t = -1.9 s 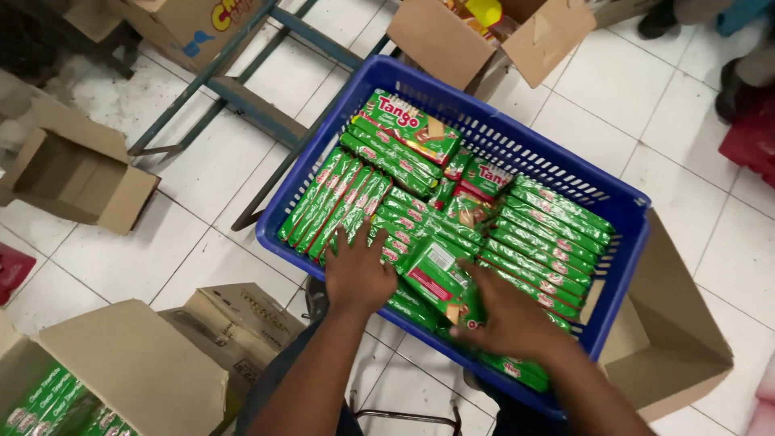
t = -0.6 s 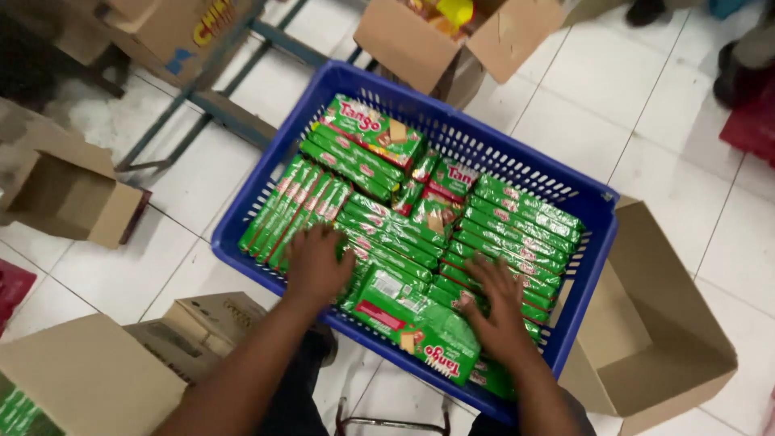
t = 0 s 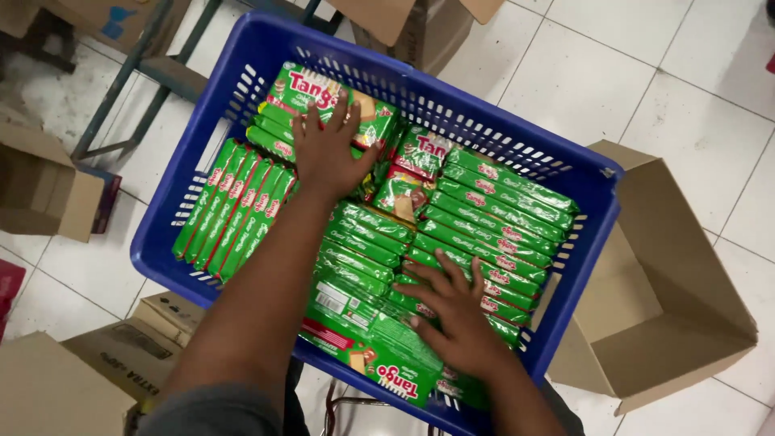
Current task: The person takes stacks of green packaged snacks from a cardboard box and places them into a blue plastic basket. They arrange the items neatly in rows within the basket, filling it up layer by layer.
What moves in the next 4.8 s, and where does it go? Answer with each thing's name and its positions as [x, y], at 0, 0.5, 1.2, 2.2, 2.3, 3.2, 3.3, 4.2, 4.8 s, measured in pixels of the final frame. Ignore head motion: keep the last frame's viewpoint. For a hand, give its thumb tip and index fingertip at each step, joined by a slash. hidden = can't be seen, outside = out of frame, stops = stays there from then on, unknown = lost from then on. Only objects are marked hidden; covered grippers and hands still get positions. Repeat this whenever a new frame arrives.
green Tango wafer pack stack: [369, 339] [369, 339] [369, 339] [369, 339] [369, 339] [388, 322] [384, 323] [266, 79] [289, 56]
green Tango wafer pack bundle: [327, 116] [379, 144] [383, 146] stops
left hand: [380, 147]/[357, 102] [429, 170]/[410, 131] [354, 136]/[323, 107] [349, 181]/[325, 134] [309, 205]/[283, 160] [261, 256]/[257, 227] [266, 255]/[258, 225] [252, 263]/[256, 237] [264, 263]/[263, 236]
right hand: [411, 317]/[393, 290] [411, 320]/[395, 290] [410, 320]/[393, 289] [412, 320]/[402, 284] [413, 320]/[404, 283] [423, 387]/[439, 311] [423, 385]/[434, 311] [254, 110]/[279, 25] [290, 79]/[287, 4]

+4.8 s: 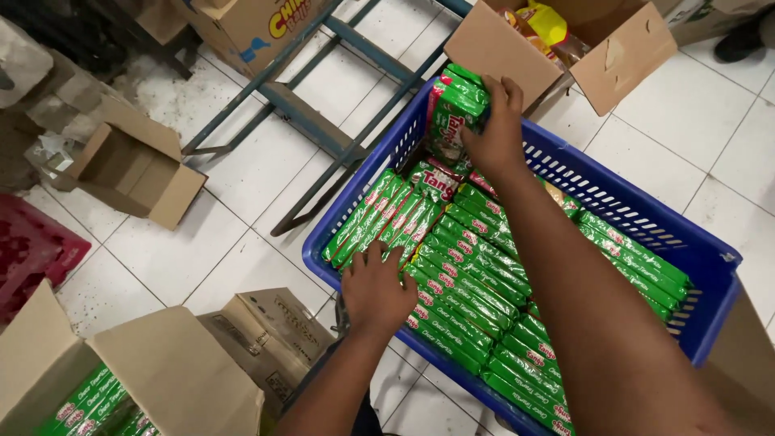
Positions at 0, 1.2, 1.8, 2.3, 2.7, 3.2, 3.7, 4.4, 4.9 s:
left hand: [404, 278]/[401, 254] [405, 279]/[401, 255] [415, 293]/[413, 275] outside outside outside outside outside outside
right hand: [461, 130]/[484, 76] [459, 191]/[478, 161] [470, 338]/[466, 296] outside outside outside outside outside outside

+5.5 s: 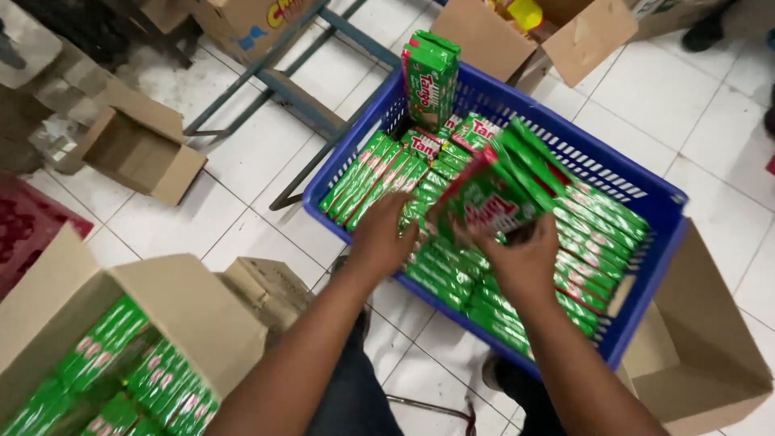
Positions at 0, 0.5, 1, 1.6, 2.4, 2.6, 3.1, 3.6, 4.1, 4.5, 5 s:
green Tango wafer pack bundle: [481, 136] [481, 136] [481, 136] [481, 136] [506, 154] [504, 152] [494, 151] [491, 148] [494, 153] [501, 153] [501, 153]
green Tango wafer pack stack: [499, 191] [412, 94] stops
left hand: [415, 226]/[415, 199] [405, 162]/[406, 129] [406, 163]/[403, 129] [410, 164]/[402, 126] [407, 164]/[403, 128] [407, 164]/[402, 129] [406, 164]/[401, 132] [407, 164]/[400, 131] [406, 165]/[399, 133] [407, 163]/[400, 141] [420, 291]/[424, 260]
right hand: [469, 243]/[510, 216] [413, 131]/[444, 92] [420, 141]/[439, 128] [408, 128]/[467, 70] [463, 147]/[461, 129] [466, 145]/[464, 126] [487, 163]/[507, 138] [501, 174]/[498, 141] [495, 171]/[505, 143] [498, 179]/[513, 149] [504, 312]/[507, 286]

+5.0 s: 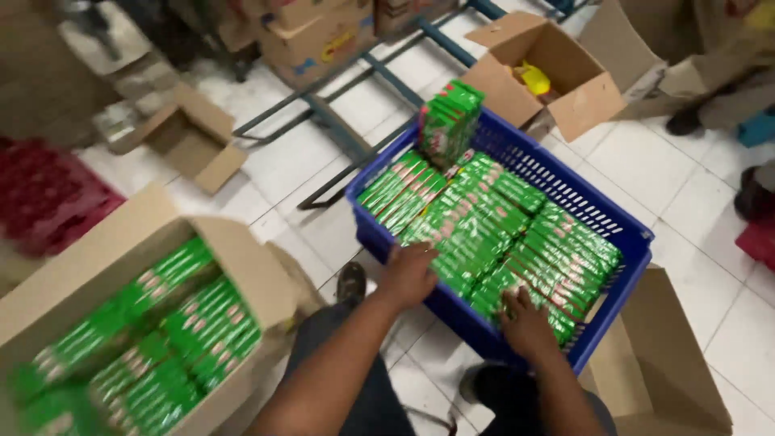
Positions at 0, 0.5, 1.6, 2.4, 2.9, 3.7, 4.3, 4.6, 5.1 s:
green Tango wafer pack stack: [54, 414] [54, 414] [85, 429] [446, 370] [448, 158] [494, 114] [527, 117] [525, 114] [512, 115]
left hand: [433, 276]/[438, 252] [263, 393]/[260, 375] outside [428, 423]/[412, 349] [458, 188]/[420, 156] [496, 140]/[466, 113] [510, 143]/[510, 95] [504, 139]/[518, 92] [494, 137]/[510, 94]
right hand: [499, 312]/[503, 292] [408, 405]/[393, 391] [357, 429]/[341, 417] [447, 398]/[466, 333] [476, 206]/[484, 177] [475, 188]/[484, 163] [477, 186]/[485, 164] [478, 186]/[485, 163] [479, 181]/[502, 154]

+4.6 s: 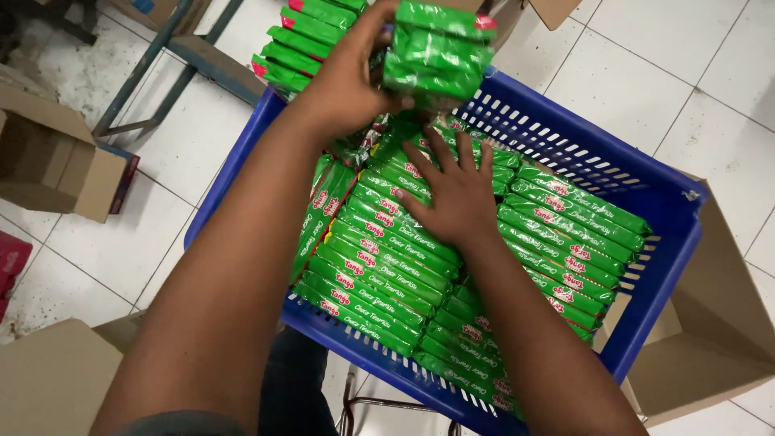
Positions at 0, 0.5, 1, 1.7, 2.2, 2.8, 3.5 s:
green Tango wafer pack stack: [438, 56] [414, 65] [419, 53] [418, 51] [398, 57] [403, 52] [405, 61]
left hand: [417, 107]/[416, 9] [397, 110]/[399, 18] [401, 100]/outside [391, 82]/[382, 13] [416, 70]/[426, 13] [434, 74]/[441, 13] [332, 42]/[335, 1]
right hand: [396, 192]/[405, 143] [401, 177]/[430, 119] [422, 135]/[431, 133] [417, 141]/[432, 119] [410, 121]/[433, 98] [423, 116]/[428, 97] [433, 72]/[455, 37]

